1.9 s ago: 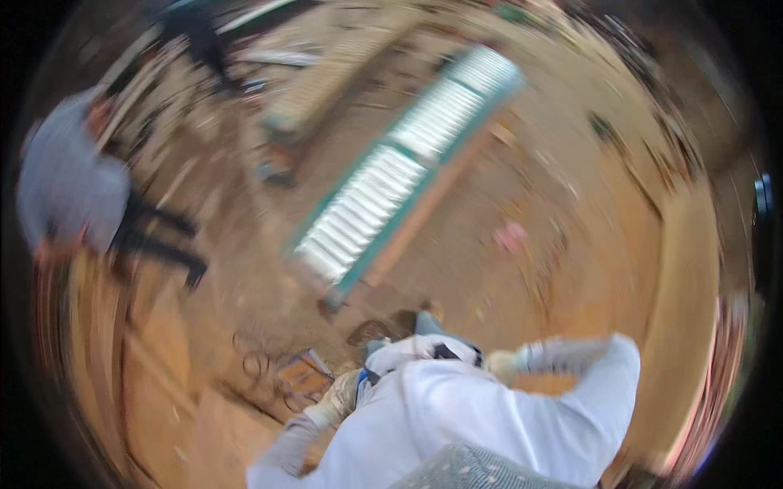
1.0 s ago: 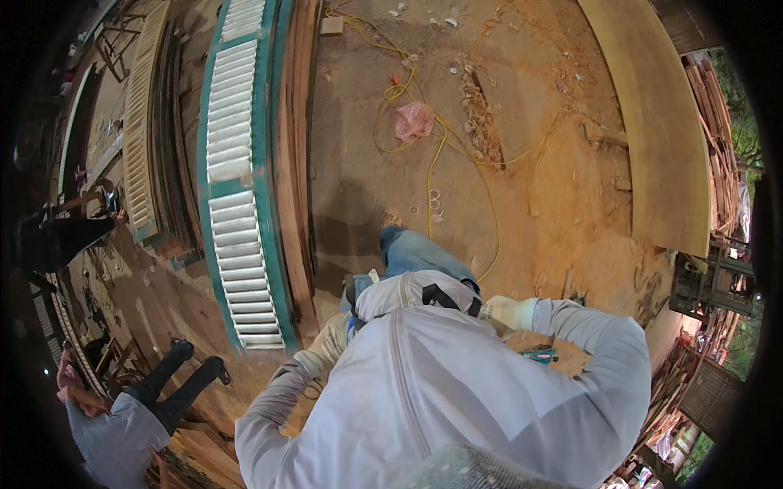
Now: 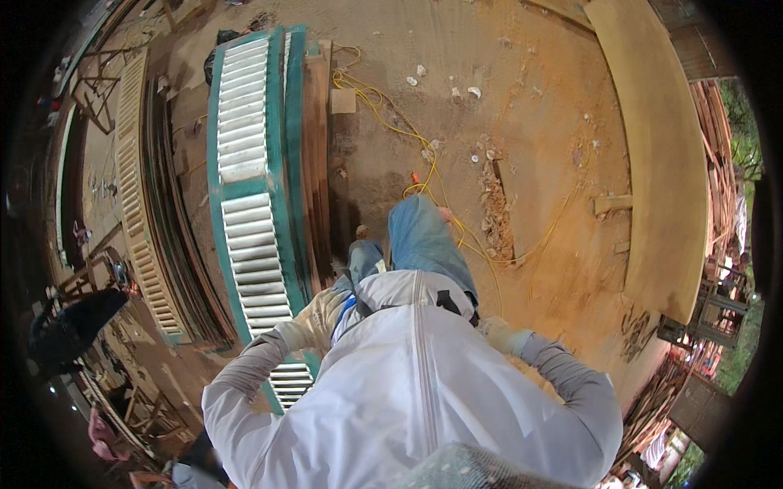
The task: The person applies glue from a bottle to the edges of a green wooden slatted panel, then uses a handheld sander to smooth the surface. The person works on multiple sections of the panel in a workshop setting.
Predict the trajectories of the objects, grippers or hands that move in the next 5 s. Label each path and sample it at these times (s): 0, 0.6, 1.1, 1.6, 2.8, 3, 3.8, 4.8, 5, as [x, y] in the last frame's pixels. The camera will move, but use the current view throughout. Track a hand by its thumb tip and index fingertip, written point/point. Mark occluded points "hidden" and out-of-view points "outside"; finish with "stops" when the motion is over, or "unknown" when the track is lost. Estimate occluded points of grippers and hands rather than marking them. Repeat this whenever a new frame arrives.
left hand: [344, 330]/[351, 301] [355, 114]/[364, 83] outside outside outside outside outside outside outside
right hand: [478, 344]/[475, 342] [509, 143]/[504, 137] outside/[465, 2] outside outside outside unknown

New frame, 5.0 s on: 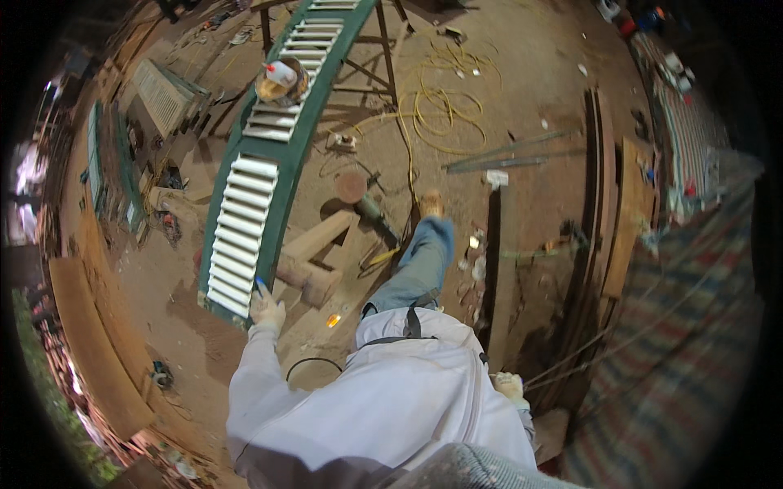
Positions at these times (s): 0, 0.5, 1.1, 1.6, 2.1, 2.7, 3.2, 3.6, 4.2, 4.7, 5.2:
round tin can of sawdust filler: [281, 83] [281, 83] [278, 108] [339, 48] [362, 7] [337, 24] [304, 48] stops
white glue bottle with red nozzle: [280, 75] [280, 75] [274, 100] [334, 34] outside outside outside outside outside outside outside
left hand: [283, 303]/[255, 280] [284, 156]/[270, 163] [272, 135]/[281, 140] [346, 76]/[339, 88] [377, 22]/[368, 31] [351, 40]/[346, 53] [315, 66]/[302, 84] [310, 67]/[302, 76] [334, 34]/[325, 38] [367, 33]/[347, 32] [368, 43]/[349, 42]
right hand: [489, 384]/[489, 383] [562, 215]/[566, 204] [585, 92]/[587, 93] [487, 7]/[486, 7] [375, 15]/[351, 9] [347, 1]/outside outside outside outside outside outside

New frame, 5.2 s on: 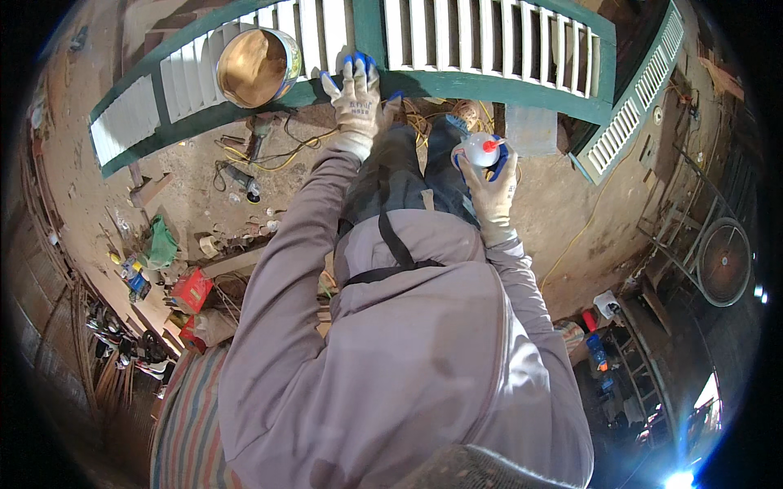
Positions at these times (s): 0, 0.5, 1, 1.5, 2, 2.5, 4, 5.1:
white glue bottle with red nozzle: [482, 150] [438, 133] [445, 136] [457, 141] [465, 149] [459, 149] [383, 106] [389, 101]
left hand: [374, 93]/[367, 66] [383, 107]/[370, 70] [269, 57]/[255, 53] [278, 59]/[266, 55] [382, 95]/[366, 64] [403, 105]/[373, 57] [354, 190]/[338, 162] [349, 188]/[336, 169]
right hand: [461, 158]/[495, 140] [425, 148]/[453, 120] [429, 151]/[456, 122] [440, 154]/[466, 129] [448, 160]/[475, 140] [443, 162]/[471, 136] [366, 120]/[400, 96] [372, 106]/[405, 101]

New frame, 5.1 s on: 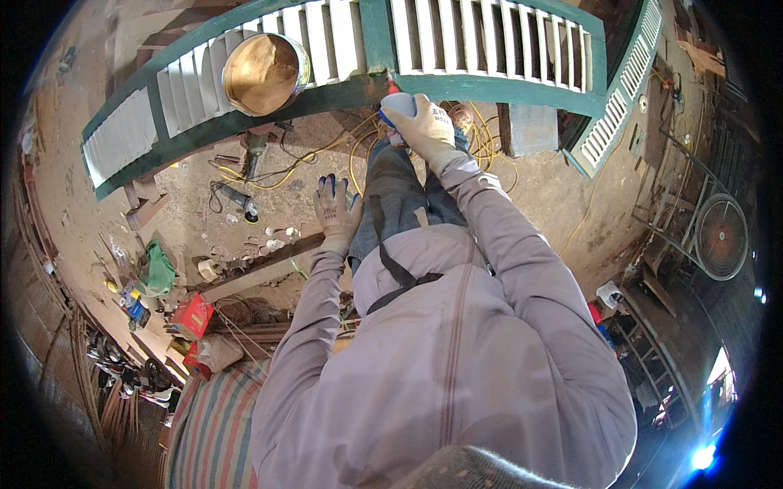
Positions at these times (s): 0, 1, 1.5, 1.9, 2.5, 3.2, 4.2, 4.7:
white glue bottle with red nozzle: [399, 106] [399, 107] [395, 108] [371, 67] [469, 146] [488, 139] [523, 120] [530, 110]
left hand: [358, 198]/[343, 180] [358, 196]/[343, 179] [351, 190]/[337, 176] [268, 143]/[257, 136] [272, 81]/[257, 73] [309, 46]/[296, 38] [359, 12]/outside [342, 7]/outside
right hand: [384, 112]/[413, 106] [385, 111]/[413, 107] [379, 122]/[408, 101] [358, 82]/[381, 45] [455, 155]/[480, 131] [477, 146]/[499, 124] [514, 128]/[526, 103] [521, 116]/[536, 93]

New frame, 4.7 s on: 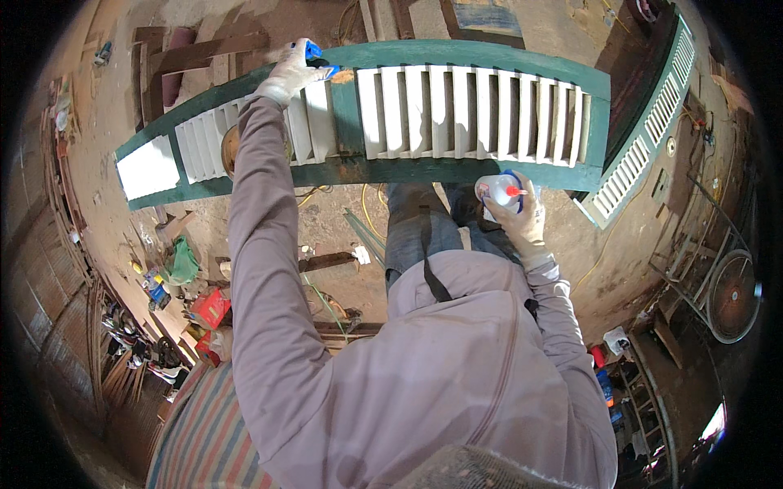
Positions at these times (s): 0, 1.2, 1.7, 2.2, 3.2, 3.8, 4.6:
white glue bottle with red nozzle: [499, 192] [467, 204] [455, 207] [426, 202] [410, 203] [396, 188] [416, 200]
left hand: [329, 73]/[313, 49] [323, 68]/[316, 46] [352, 110]/[346, 78] [359, 117]/[342, 84] [359, 97]/[337, 66] [375, 109]/[359, 77] [370, 103]/[360, 72]
right hand: [488, 199]/[510, 173] [454, 212]/[481, 185] [441, 218]/[468, 189] [409, 212]/[434, 184] [394, 214]/[416, 188] [376, 197]/[403, 178] [394, 210]/[422, 187]

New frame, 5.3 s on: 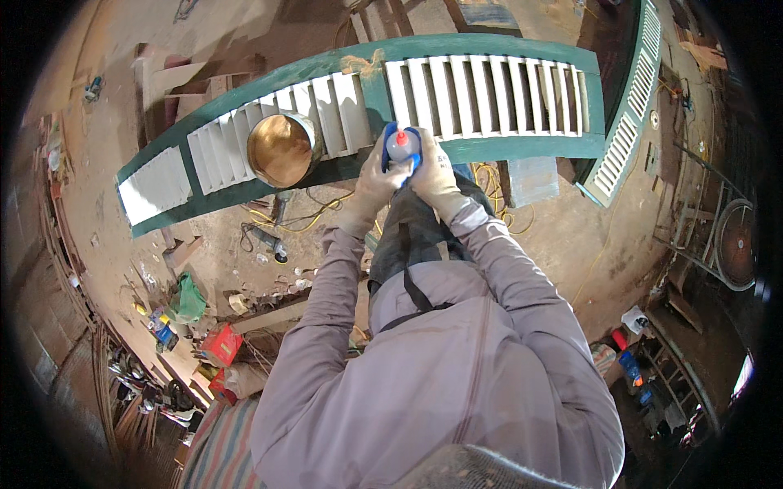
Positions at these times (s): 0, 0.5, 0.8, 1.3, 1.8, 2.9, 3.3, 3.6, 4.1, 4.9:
white glue bottle with red nozzle: [401, 147] [365, 100] [361, 107] [364, 97] [359, 98] [362, 97] [345, 101] [344, 102] [430, 171] [513, 241]
left hand: [409, 159]/[396, 130] [383, 109]/[347, 86] [381, 117]/[345, 97] [378, 108]/[349, 87] [376, 111]/[346, 91] [378, 109]/[350, 93] [363, 109]/[335, 96] [363, 109]/[334, 101] [441, 185]/[421, 154] [289, 147]/[275, 139]
right hand: [401, 162]/[412, 129] [423, 181]/[443, 153] [454, 192]/[470, 170] [460, 193]/[474, 172] [462, 193]/[475, 174] [460, 191]/[473, 171] [461, 191]/[475, 173] [462, 192]/[475, 172] [434, 206]/[454, 161] [494, 247]/[517, 230]

